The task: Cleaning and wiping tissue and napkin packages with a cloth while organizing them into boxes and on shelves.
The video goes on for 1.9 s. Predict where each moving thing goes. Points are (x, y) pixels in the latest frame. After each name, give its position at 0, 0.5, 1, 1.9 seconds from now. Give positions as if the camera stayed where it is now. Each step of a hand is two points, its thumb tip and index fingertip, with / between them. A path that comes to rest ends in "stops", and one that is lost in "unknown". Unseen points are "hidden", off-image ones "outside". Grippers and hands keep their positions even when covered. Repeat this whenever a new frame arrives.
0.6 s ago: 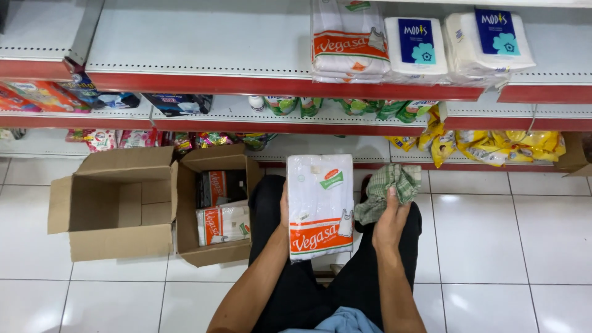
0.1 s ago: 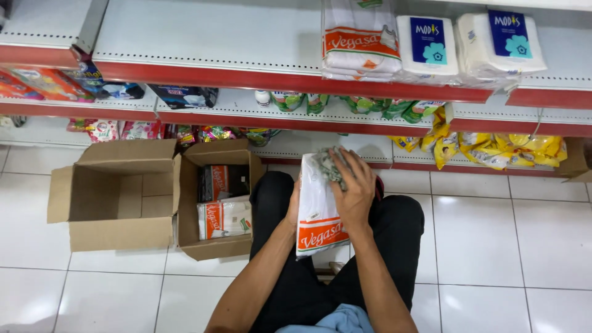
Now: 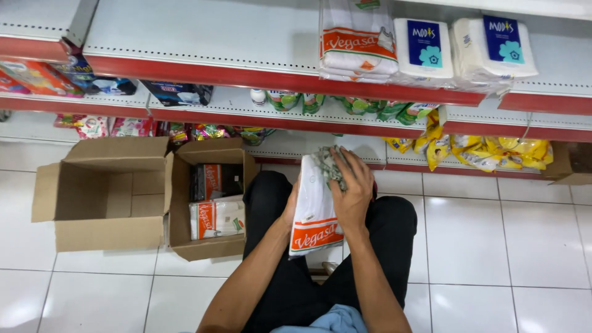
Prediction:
green checked cloth: (328, 166) (354, 162) (300, 203) (311, 192)
left hand: (300, 174)/(326, 172) (291, 171)/(325, 170) (289, 170)/(311, 172) (287, 170)/(312, 170)
right hand: (329, 182)/(333, 153) (350, 175)/(358, 150) (296, 226)/(287, 201) (313, 205)/(313, 181)

